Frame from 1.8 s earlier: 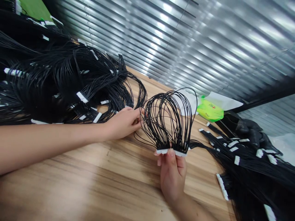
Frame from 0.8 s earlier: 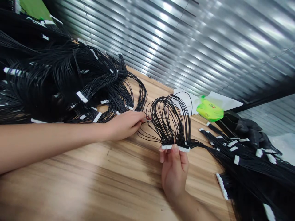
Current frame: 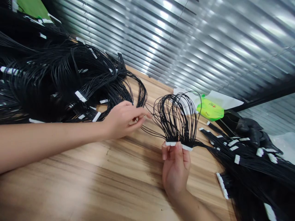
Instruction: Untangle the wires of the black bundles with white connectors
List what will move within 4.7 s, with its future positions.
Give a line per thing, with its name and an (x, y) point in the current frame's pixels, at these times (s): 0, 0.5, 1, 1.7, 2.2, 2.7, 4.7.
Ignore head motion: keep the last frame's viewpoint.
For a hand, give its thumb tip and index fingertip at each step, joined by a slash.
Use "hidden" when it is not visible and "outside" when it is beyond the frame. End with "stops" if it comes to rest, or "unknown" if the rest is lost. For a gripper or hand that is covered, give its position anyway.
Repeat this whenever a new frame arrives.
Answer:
black wire bundle with white connectors: (176, 122) (172, 122) (169, 123) (164, 122) (145, 129) (143, 129) (160, 122)
left hand: (144, 118)/(147, 120) (142, 115)/(143, 113) (142, 117)/(144, 117) (144, 116)/(146, 119) (149, 126)/(154, 128) (152, 132)/(150, 132) unknown
right hand: (178, 141)/(173, 144) (173, 144)/(167, 148) (172, 146)/(168, 145) (168, 146)/(162, 146) (159, 147)/(151, 151) (159, 146)/(153, 155) (166, 146)/(160, 145)

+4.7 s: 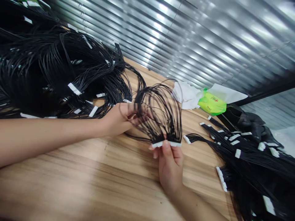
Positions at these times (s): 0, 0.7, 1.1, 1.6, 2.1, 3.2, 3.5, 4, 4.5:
black wire bundle with white connectors: (159, 116) (171, 114) (168, 115) (167, 115) (160, 116) (161, 116) (160, 118) stops
right hand: (165, 141)/(159, 140) (172, 135)/(165, 139) (169, 136)/(164, 138) (168, 134)/(161, 139) (162, 135)/(155, 141) stops

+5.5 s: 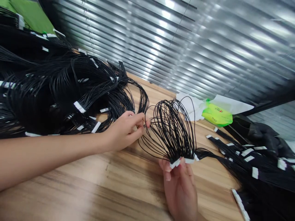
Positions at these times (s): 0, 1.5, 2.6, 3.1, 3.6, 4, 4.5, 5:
black wire bundle with white connectors: (172, 132) (167, 138) (143, 139) (143, 140) (145, 139) (143, 139) (166, 132) (169, 131)
right hand: (181, 159)/(175, 166) (183, 166)/(176, 171) (161, 160)/(151, 164) (160, 161)/(150, 163) (160, 161)/(151, 159) (157, 163)/(150, 167) (175, 153)/(170, 157) (176, 152)/(171, 156)

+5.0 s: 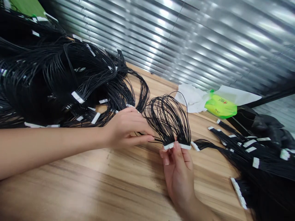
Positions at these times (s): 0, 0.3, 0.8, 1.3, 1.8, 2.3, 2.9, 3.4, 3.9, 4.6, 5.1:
black wire bundle with white connectors: (169, 122) (168, 121) (168, 121) (167, 121) (166, 122) (168, 122) (174, 120) (165, 136) (171, 123) (167, 121) (177, 124)
left hand: (153, 137)/(153, 136) (152, 136)/(154, 135) (153, 137)/(153, 136) (153, 143)/(157, 137) (149, 137)/(157, 138) (154, 137)/(145, 134) (150, 128)/(141, 130) (141, 121)/(148, 120) (150, 119)/(146, 122) (140, 104)/(144, 107) (142, 117)/(157, 107)
right hand: (176, 142)/(171, 146) (175, 143)/(169, 145) (173, 142)/(169, 144) (173, 142)/(169, 144) (172, 143)/(166, 142) (174, 142)/(169, 145) (187, 140)/(182, 148) (178, 155)/(171, 166) (180, 143)/(178, 144) (180, 141)/(173, 152) (185, 146)/(181, 148)

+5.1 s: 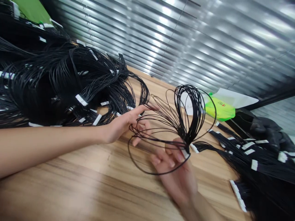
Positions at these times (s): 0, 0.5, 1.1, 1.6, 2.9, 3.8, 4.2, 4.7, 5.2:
black wire bundle with white connectors: (177, 126) (178, 121) (175, 121) (176, 121) (148, 129) (139, 135) (139, 135) (139, 135) (137, 137)
left hand: (143, 119)/(157, 109) (141, 122)/(143, 116) (146, 153)/(151, 162) (149, 147)/(151, 149) unknown
right hand: (184, 148)/(180, 149) (182, 138)/(176, 145) (178, 140)/(173, 146) (178, 141)/(174, 148) (160, 152)/(153, 152) (154, 154)/(149, 169) (154, 156)/(149, 169) (154, 155)/(149, 171) (154, 155)/(149, 177)

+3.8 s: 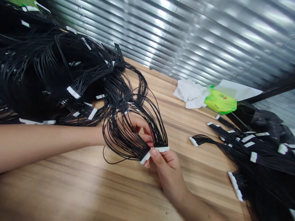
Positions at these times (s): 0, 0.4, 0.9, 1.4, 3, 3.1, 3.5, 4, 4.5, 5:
black wire bundle with white connectors: (136, 129) (136, 129) (136, 129) (134, 131) (164, 116) (172, 114) (171, 115) (163, 117) (163, 118) (161, 119)
left hand: (154, 140)/(153, 144) (153, 138)/(154, 142) (152, 141)/(153, 146) (152, 143)/(156, 146) (153, 135)/(154, 131) (150, 134)/(153, 133) (148, 144)/(140, 141) (149, 132)/(153, 132) (146, 130)/(154, 135) (148, 133)/(154, 133)
right hand: (151, 148)/(146, 163) (151, 150)/(146, 163) (151, 149)/(146, 165) (151, 149)/(146, 170) (169, 139)/(165, 141) (173, 137)/(169, 140) (174, 136)/(169, 139) (169, 137)/(162, 138) (168, 138)/(161, 138) (166, 138)/(160, 141)

